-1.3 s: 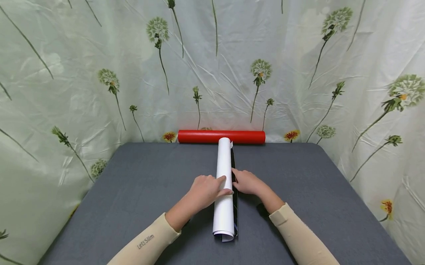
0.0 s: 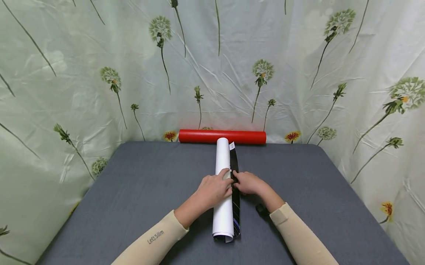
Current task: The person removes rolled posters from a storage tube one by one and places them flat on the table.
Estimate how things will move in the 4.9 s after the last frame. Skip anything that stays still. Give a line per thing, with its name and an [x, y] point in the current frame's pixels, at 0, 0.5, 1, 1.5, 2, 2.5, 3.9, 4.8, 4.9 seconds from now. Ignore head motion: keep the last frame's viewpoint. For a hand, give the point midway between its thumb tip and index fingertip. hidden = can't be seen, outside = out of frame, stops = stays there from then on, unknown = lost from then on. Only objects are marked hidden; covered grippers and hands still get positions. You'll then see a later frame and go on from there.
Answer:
right hand: [231, 179] [232, 180] [234, 181] [235, 182] [237, 182] [239, 182] [242, 182] stops

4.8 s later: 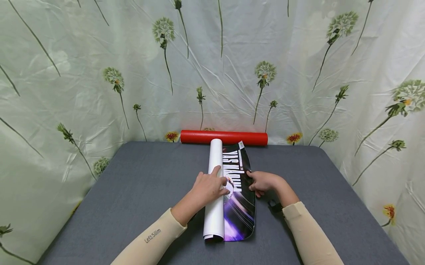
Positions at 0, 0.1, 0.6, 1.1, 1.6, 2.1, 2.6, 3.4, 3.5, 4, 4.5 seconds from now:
left hand: [226, 188] [225, 188] [222, 187] [222, 186] [221, 188] [220, 188] [221, 188] [217, 186] [217, 186] [218, 186] [213, 185]
right hand: [246, 182] [246, 181] [248, 181] [250, 180] [251, 180] [253, 180] [255, 180] [256, 180] [256, 180] stops

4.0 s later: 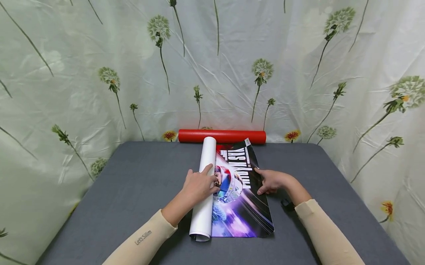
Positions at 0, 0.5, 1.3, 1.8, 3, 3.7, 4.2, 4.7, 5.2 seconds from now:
left hand: [216, 186] [211, 184] [212, 184] [212, 185] [208, 184] [206, 184] stops
right hand: [255, 182] [255, 182] [259, 182] [263, 182] [268, 182] [271, 182] [273, 183] [275, 183] [277, 182]

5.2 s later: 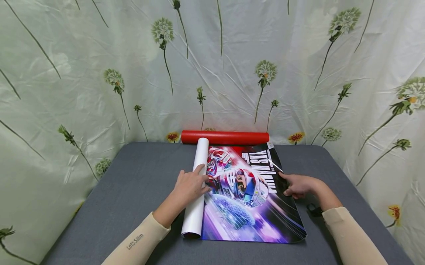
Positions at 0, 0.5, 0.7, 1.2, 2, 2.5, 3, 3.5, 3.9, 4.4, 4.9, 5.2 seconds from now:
racing poster with white back: [240, 189] [240, 189] [240, 189] [240, 189] [239, 189] [238, 189] [239, 189] [238, 189] [238, 189] [237, 189] [235, 189] [231, 189]
left hand: [207, 187] [205, 186] [204, 186] [202, 187] [198, 184] [196, 183] [194, 183] [190, 182] [186, 181] [183, 181] [175, 176] [163, 173]
right hand: [281, 184] [283, 186] [283, 186] [286, 186] [289, 186] [290, 186] [292, 186] [294, 186] [296, 186] stops

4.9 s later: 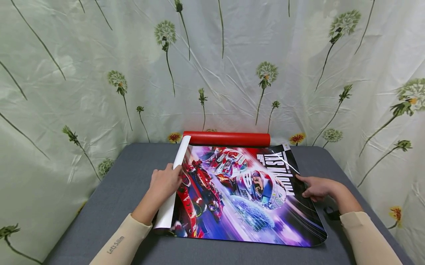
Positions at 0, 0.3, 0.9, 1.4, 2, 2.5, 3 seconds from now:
racing poster with white back: [236, 189] [233, 189] [230, 189] [231, 185] [232, 170] [231, 178] [231, 182]
left hand: [177, 177] [165, 173] [159, 176] [158, 168] [150, 159] [148, 158] [150, 162]
right hand: [300, 187] [300, 187] [297, 182] [301, 177] [312, 164] [313, 165] [312, 170]

